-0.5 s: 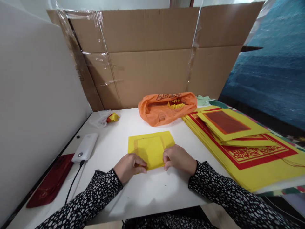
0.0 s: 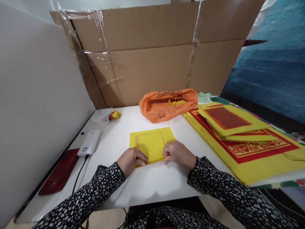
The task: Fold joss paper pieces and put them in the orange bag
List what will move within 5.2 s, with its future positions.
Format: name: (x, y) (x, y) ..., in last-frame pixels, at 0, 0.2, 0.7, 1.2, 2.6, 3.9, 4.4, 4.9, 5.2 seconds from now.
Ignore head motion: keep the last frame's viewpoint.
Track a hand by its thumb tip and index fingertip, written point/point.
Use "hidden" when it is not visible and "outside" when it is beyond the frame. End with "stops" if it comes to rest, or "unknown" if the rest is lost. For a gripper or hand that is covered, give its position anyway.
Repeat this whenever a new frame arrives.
yellow joss paper with orange foil square: (152, 145) (153, 145) (153, 145) (153, 146) (153, 147) (151, 139) (151, 139) (151, 138) (149, 136)
left hand: (147, 164)/(148, 163) (148, 165)/(148, 165) (148, 167)/(148, 165) (148, 168)/(149, 166) (149, 170)/(150, 164) (155, 146)/(154, 135) (153, 144)/(153, 135) (153, 144)/(153, 135) (155, 148)/(152, 135)
right hand: (164, 163)/(167, 160) (164, 161)/(167, 160) (164, 163)/(167, 161) (164, 164)/(167, 162) (158, 162)/(159, 165) (161, 131)/(164, 133) (161, 130)/(165, 132) (161, 129)/(164, 130) (152, 152)/(149, 139)

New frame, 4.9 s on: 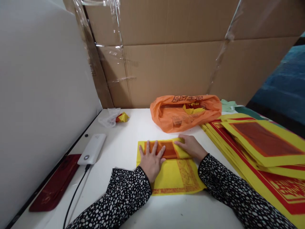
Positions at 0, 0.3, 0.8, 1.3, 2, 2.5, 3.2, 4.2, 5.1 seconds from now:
yellow joss paper with orange foil square: (162, 150) (161, 148) (162, 149) (162, 149) (164, 152) (166, 150) (167, 149) (169, 152) (175, 160)
yellow joss paper with red print: (173, 176) (173, 176) (173, 176) (173, 176) (172, 189) (172, 181) stops
left hand: (165, 158)/(165, 146) (167, 162)/(164, 146) (149, 163)/(156, 155) (147, 162)/(153, 154) (144, 163)/(149, 157) (148, 157)/(153, 155) (155, 168)/(157, 157) (154, 170)/(159, 156) (147, 158)/(160, 155)
right hand: (176, 140)/(178, 142) (165, 170)/(161, 152) (180, 179)/(182, 156) (165, 182)/(163, 158) (161, 165)/(158, 167) (161, 157)/(157, 152) (159, 157)/(155, 157) (170, 175)/(163, 167) (190, 173)/(177, 160)

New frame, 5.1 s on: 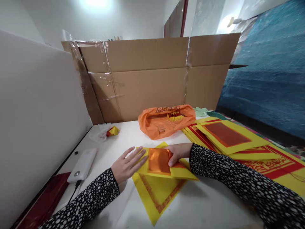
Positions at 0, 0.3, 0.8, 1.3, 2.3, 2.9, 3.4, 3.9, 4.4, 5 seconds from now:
left hand: (137, 163)/(148, 160) (150, 175)/(152, 175) (140, 165)/(143, 160) (154, 182)/(157, 169) (162, 200)/(163, 174) (152, 167)/(159, 153) (150, 166)/(156, 160) (151, 161)/(152, 156) (150, 165)/(154, 162) (150, 164)/(155, 162)
right hand: (171, 169)/(162, 162) (160, 160)/(159, 153) (155, 164)/(161, 168) (156, 164)/(156, 164) (162, 180)/(158, 169) (168, 155)/(165, 150) (169, 168)/(164, 170) (161, 156)/(156, 154) (164, 164)/(157, 158) (160, 173)/(157, 159)

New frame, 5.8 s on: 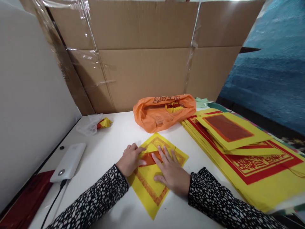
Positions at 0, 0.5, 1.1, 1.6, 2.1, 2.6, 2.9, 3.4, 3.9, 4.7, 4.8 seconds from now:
yellow joss paper with orange foil square: (150, 156) (158, 149) (154, 156) (153, 154) (153, 154) (154, 154) (153, 154) (153, 154) (150, 153) (147, 150) (147, 149)
left hand: (145, 162)/(147, 151) (152, 147)/(154, 145) (151, 162)/(155, 157) (151, 161)/(154, 159) (152, 157)/(148, 159) (152, 156)/(148, 159) (151, 155)/(148, 159) (151, 156)/(147, 160) (146, 152)/(146, 145) (145, 150)/(138, 143) (145, 149)/(142, 150)
right hand: (154, 177)/(153, 154) (165, 150)/(180, 131) (162, 173)/(152, 171) (156, 159)/(156, 161) (154, 191)/(151, 169) (155, 189)/(151, 167) (154, 188)/(150, 167) (154, 188)/(150, 167) (152, 170)/(151, 160) (152, 161)/(150, 146) (151, 159)/(152, 150)

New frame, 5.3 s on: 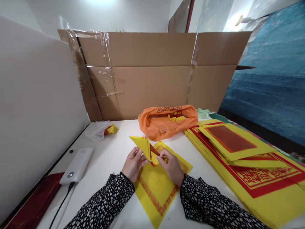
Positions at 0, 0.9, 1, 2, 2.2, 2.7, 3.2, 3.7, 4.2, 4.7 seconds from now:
yellow joss paper with orange foil square: (148, 152) (151, 152) (152, 155) (152, 163) (154, 164) (156, 162) (157, 162) (155, 163) (151, 160) (148, 158)
left hand: (145, 150)/(142, 151) (155, 158)/(153, 148) (151, 156)/(153, 149) (151, 165)/(152, 163) (152, 163)/(148, 162) (152, 163)/(147, 162) (152, 161)/(148, 161) (151, 162)/(149, 162) (151, 157)/(148, 151) (145, 149)/(146, 153)
right hand: (158, 155)/(162, 160) (155, 158)/(157, 149) (154, 161)/(157, 141) (155, 168)/(155, 166) (157, 172)/(154, 173) (153, 186)/(150, 175) (151, 193)/(149, 175) (153, 193)/(149, 177) (154, 175)/(153, 157) (152, 159)/(158, 164)

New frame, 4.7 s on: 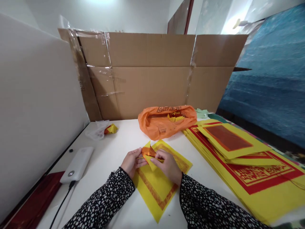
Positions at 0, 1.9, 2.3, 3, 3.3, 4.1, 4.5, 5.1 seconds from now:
yellow joss paper with orange foil square: (149, 155) (172, 119) (172, 118) (176, 120) stops
yellow joss paper with red print: (159, 176) (159, 176) (158, 169) (160, 171) (156, 172) (149, 166) stops
left hand: (145, 148)/(147, 152) (153, 174)/(153, 155) (150, 167)/(147, 150) (152, 204)/(161, 180) (138, 186)/(144, 187) (158, 181)/(157, 163) (157, 178)/(156, 163) (155, 179)/(154, 163)
right hand: (152, 158)/(158, 162) (169, 116)/(171, 114) (172, 118)/(172, 116) (182, 162)/(178, 164) (180, 193)/(171, 173) (160, 153)/(165, 157) (160, 153)/(164, 157) (156, 174)/(152, 160)

